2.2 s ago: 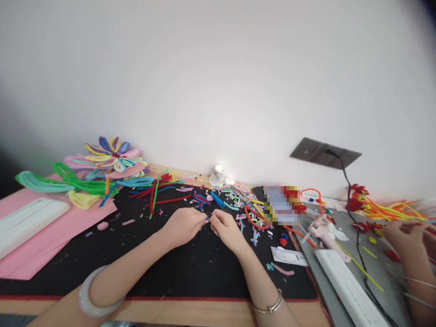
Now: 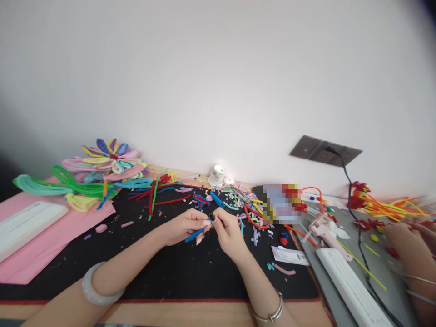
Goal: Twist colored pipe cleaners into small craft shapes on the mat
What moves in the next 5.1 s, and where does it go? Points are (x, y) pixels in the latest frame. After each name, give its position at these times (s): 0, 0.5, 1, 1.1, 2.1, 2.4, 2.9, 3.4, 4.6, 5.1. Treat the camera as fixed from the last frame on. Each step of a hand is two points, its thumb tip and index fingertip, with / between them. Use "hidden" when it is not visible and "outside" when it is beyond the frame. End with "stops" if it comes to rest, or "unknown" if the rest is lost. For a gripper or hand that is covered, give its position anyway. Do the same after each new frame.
blue pipe cleaner petal: (195, 234) (210, 219) (193, 234) (192, 234) (199, 222) (200, 208) (201, 200) stops
orange and yellow scissors: (253, 211) (253, 211) (253, 211) (253, 211) (254, 210) (254, 208) (253, 207) (236, 210) (221, 223) (224, 225)
left hand: (210, 221)/(206, 234) (205, 223)/(201, 230) (208, 225)/(204, 237) (208, 227)/(203, 237) (210, 212)/(212, 215) (204, 205)/(204, 211) (201, 202)/(203, 208) stops
right hand: (214, 216)/(215, 227) (212, 221)/(217, 225) (210, 217)/(213, 228) (209, 218)/(211, 229) (258, 215)/(259, 205) (260, 213)/(259, 206) (247, 209)/(248, 209) (234, 211)/(232, 213) (218, 230)/(225, 232) (218, 225)/(229, 233)

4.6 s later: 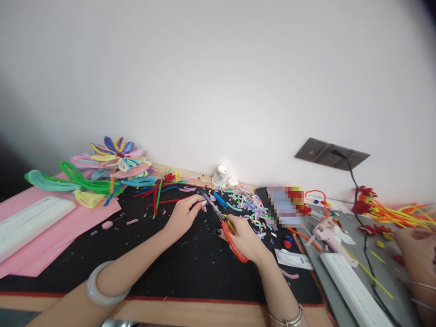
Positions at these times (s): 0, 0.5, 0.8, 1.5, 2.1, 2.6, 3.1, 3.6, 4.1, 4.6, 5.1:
blue pipe cleaner petal: (204, 202) (205, 201) (203, 200) (203, 215) (219, 223) (219, 215) (212, 210) (211, 212) (213, 216) (213, 216) (221, 209)
orange and yellow scissors: (225, 224) (228, 226) (237, 216) (255, 218) (264, 224) stops
left hand: (204, 201)/(207, 208) (205, 203)/(207, 210) (204, 201)/(206, 204) (210, 208)/(210, 205) (218, 227)/(216, 227) (219, 223)/(212, 229) (215, 215)/(211, 218) (214, 215)/(212, 218) (209, 205)/(204, 215) (207, 203)/(198, 216) (194, 192)/(186, 206)
right hand: (222, 231)/(229, 233) (222, 226)/(232, 235) (236, 215)/(240, 219) (256, 209)/(256, 209) (228, 217)/(231, 226) (232, 211)/(227, 220) (217, 227)/(216, 227) (219, 225)/(217, 225) (223, 229)/(223, 232) (225, 224)/(224, 229) (234, 215)/(230, 210)

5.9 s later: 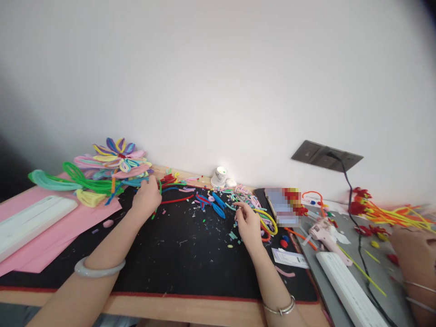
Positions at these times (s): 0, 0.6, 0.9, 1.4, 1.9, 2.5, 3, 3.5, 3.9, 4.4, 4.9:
red pipe cleaners: (158, 184) (162, 179) (161, 177) (162, 181) (161, 180) (161, 178) (193, 189) (217, 213) (216, 216) (215, 222) (214, 220)
left hand: (157, 190)/(156, 182) (156, 185)/(162, 175) (163, 187)/(163, 177) (160, 185)/(161, 183) (159, 189)/(162, 182) (159, 184)/(161, 179) (195, 193)/(198, 197) (213, 217)/(213, 228) (214, 220)/(210, 231) (213, 227)/(208, 233) (214, 226)/(208, 233)
right hand: (240, 210)/(231, 206) (238, 210)/(230, 207) (238, 211)/(231, 207) (237, 212)/(229, 208) (237, 212)/(230, 209) (237, 211)/(230, 208) (233, 211)/(229, 205) (230, 211)/(230, 214) (223, 217)/(223, 217) (220, 220)/(222, 223) (217, 223)/(219, 224)

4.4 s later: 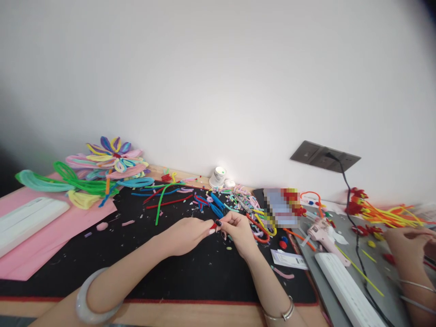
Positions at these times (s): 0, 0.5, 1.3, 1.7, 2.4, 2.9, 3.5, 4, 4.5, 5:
red pipe cleaners: (215, 226) (214, 224) (215, 225) (215, 223) (214, 218) (214, 215) (215, 217) (217, 225) (209, 248) (208, 240)
left hand: (212, 230)/(206, 236) (213, 228)/(207, 235) (211, 226)/(204, 236) (210, 228)/(207, 235) (212, 220)/(206, 230) (210, 217)/(207, 225) (211, 217)/(206, 227) (217, 227)/(213, 240) (220, 241)/(214, 250) (218, 233)/(212, 242)
right hand: (219, 222)/(221, 226) (216, 226)/(218, 226) (219, 222)/(218, 231) (218, 223)/(217, 232) (220, 219)/(217, 223) (220, 216)/(218, 223) (219, 215)/(219, 224) (221, 217)/(222, 226) (223, 215)/(225, 224) (217, 220)/(219, 225)

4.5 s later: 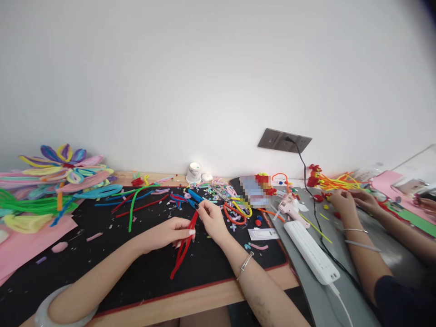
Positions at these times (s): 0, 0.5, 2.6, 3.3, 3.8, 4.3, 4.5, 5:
red pipe cleaners: (187, 240) (186, 233) (180, 227) (188, 231) (189, 230) (187, 224) (186, 224) (186, 219)
right hand: (198, 207)/(201, 215) (193, 212)/(196, 217) (198, 209)/(199, 210) (196, 211)/(196, 212) (194, 213)/(193, 214) (199, 205)/(200, 207) stops

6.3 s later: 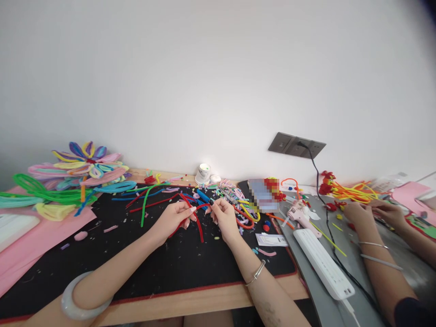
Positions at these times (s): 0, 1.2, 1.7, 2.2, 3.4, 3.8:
red pipe cleaners: (195, 213) (196, 208) (197, 213) (196, 211) (200, 222) (200, 224)
left hand: (197, 207)/(194, 216) (194, 205)/(197, 207) (198, 210)/(196, 217) (196, 208)/(199, 214) (200, 223)/(194, 236) (199, 226)/(192, 238)
right hand: (212, 202)/(212, 208) (205, 211)/(205, 208) (213, 203)/(214, 204) (207, 208)/(209, 209) stops

